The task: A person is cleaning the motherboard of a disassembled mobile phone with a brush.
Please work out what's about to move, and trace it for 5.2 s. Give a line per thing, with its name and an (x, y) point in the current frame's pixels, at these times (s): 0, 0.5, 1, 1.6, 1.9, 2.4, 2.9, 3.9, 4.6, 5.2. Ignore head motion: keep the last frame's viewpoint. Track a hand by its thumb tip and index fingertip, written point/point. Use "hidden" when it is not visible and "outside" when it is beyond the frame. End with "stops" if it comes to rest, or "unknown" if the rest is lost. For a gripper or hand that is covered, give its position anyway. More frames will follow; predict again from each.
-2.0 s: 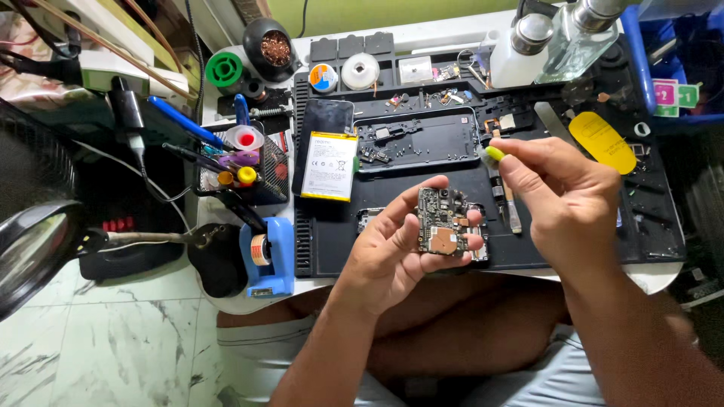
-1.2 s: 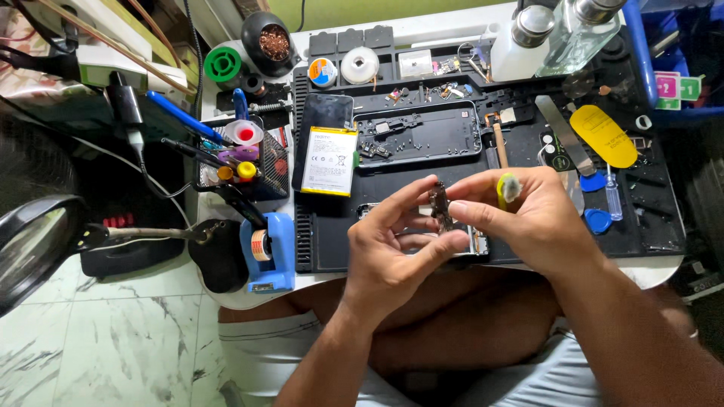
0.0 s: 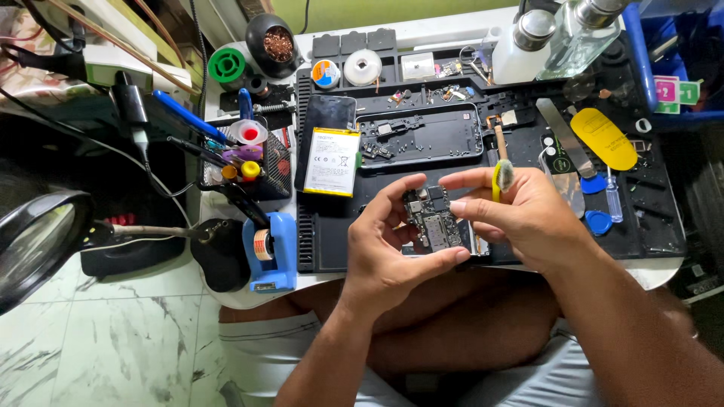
phone motherboard: (434, 219) (434, 219) (433, 218) (438, 223) (442, 228) (444, 229) (444, 224) (450, 210) (452, 219) (446, 213)
yellow-green toothbrush: (500, 182) (498, 182) (496, 183) (436, 201) (432, 205) (433, 205) (442, 189) (494, 180) (501, 196) (454, 195)
left hand: (465, 252)/(424, 179) (463, 253)/(422, 178) (464, 249)/(423, 177) (466, 250)/(422, 174) (469, 256)/(430, 179) (470, 259)/(434, 179) (469, 260)/(433, 178) (439, 230)/(435, 193) (445, 238)/(444, 209) (448, 237)/(438, 188)
right hand: (453, 208)/(441, 187) (453, 209)/(439, 189) (451, 207)/(440, 189) (453, 199)/(437, 178) (442, 207)/(433, 192) (446, 204)/(437, 189) (448, 199)/(441, 185) (461, 190)/(453, 183) (456, 198)/(449, 189) (463, 193)/(450, 174)

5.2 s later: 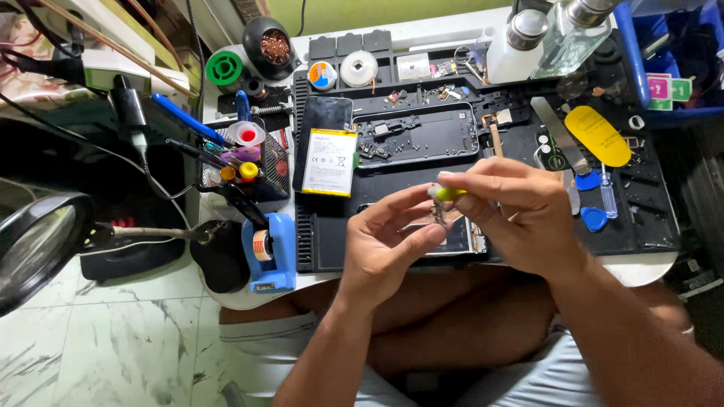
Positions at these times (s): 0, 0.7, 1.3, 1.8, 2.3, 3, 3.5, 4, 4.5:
phone motherboard: (440, 213) (443, 218) (433, 207) (426, 201) (418, 199) stops
yellow-green toothbrush: (448, 194) (445, 193) (441, 187) (449, 179) (433, 205) (449, 182) (435, 215) (443, 206) (450, 180)
left hand: (443, 236)/(432, 188) (428, 220)/(429, 178) (421, 219)/(418, 176) (414, 219)/(411, 172) (407, 222)/(402, 169) (412, 225)/(401, 166) (418, 224)/(410, 169) (419, 225)/(405, 166) (418, 229)/(401, 168)
right hand: (456, 192)/(443, 173) (450, 190)/(444, 172) (449, 192)/(442, 176) (454, 186)/(448, 171) (443, 205)/(433, 192) (454, 190)/(447, 182) (446, 200)/(439, 189) (446, 203)/(438, 193) (454, 186)/(446, 178)

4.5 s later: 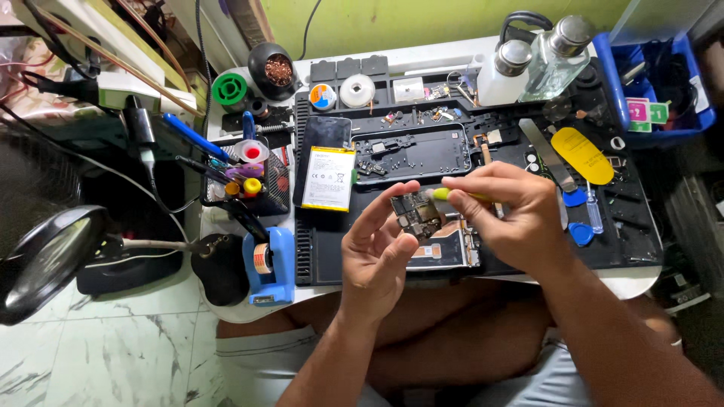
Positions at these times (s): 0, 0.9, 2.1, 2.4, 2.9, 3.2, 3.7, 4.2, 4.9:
yellow-green toothbrush: (445, 194) (444, 194) (439, 207) (437, 209) (445, 185) (442, 186) (421, 225) (424, 219) (430, 214)
right hand: (449, 200)/(441, 192) (447, 199)/(439, 190) (441, 204)/(436, 194) (438, 209)/(434, 197) (448, 196)/(446, 186) (447, 194)/(443, 187) (430, 217)/(423, 205) (429, 219)/(425, 207) (433, 212)/(428, 202)

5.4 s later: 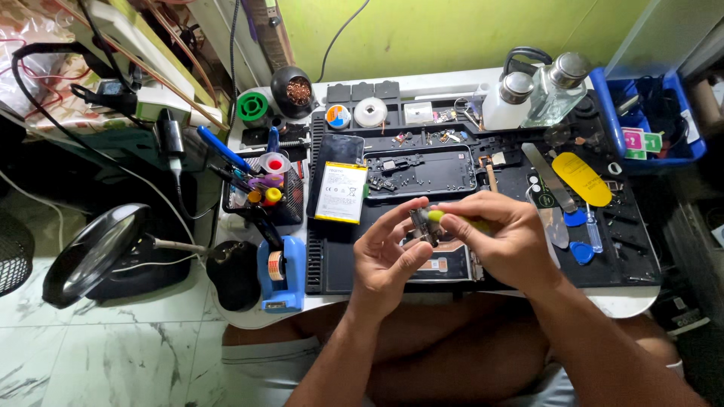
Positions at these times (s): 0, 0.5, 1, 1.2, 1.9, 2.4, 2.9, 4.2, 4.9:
yellow-green toothbrush: (439, 216) (435, 230) (438, 214) (434, 234) (434, 222) (436, 217) (430, 230) (436, 216) (439, 212)

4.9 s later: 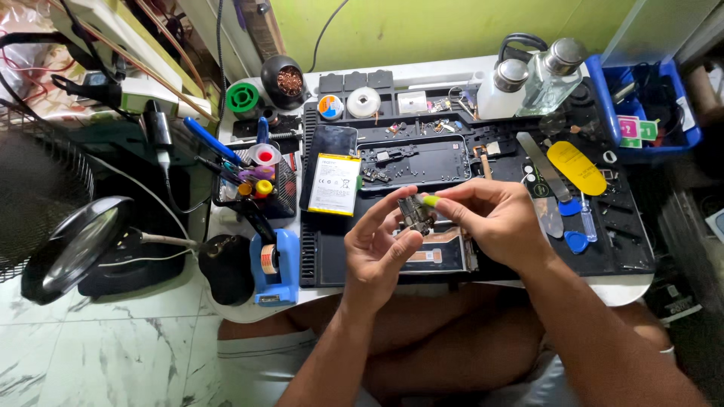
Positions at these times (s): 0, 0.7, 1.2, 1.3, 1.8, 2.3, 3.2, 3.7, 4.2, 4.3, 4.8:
yellow-green toothbrush: (432, 201) (428, 211) (430, 222) (428, 227) (434, 209) (430, 220) (430, 223) (433, 207) (431, 228) (433, 208) (434, 223)
right hand: (437, 209)/(432, 204) (434, 216)/(431, 211) (433, 221)/(431, 217) (432, 226)/(429, 222) (437, 212)/(435, 207) (436, 223)/(434, 217) (434, 219)/(431, 213) (437, 214)/(435, 206) (434, 224)/(431, 215) (436, 218)/(433, 210) (437, 225)/(434, 216)

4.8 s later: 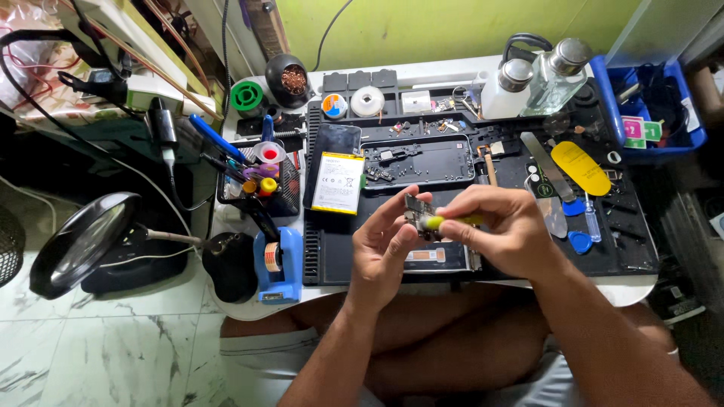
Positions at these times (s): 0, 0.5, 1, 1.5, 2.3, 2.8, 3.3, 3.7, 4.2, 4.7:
yellow-green toothbrush: (438, 223) (436, 226) (442, 207) (436, 225) (440, 207) (436, 227) (441, 205) (441, 212) (438, 223) (442, 207)

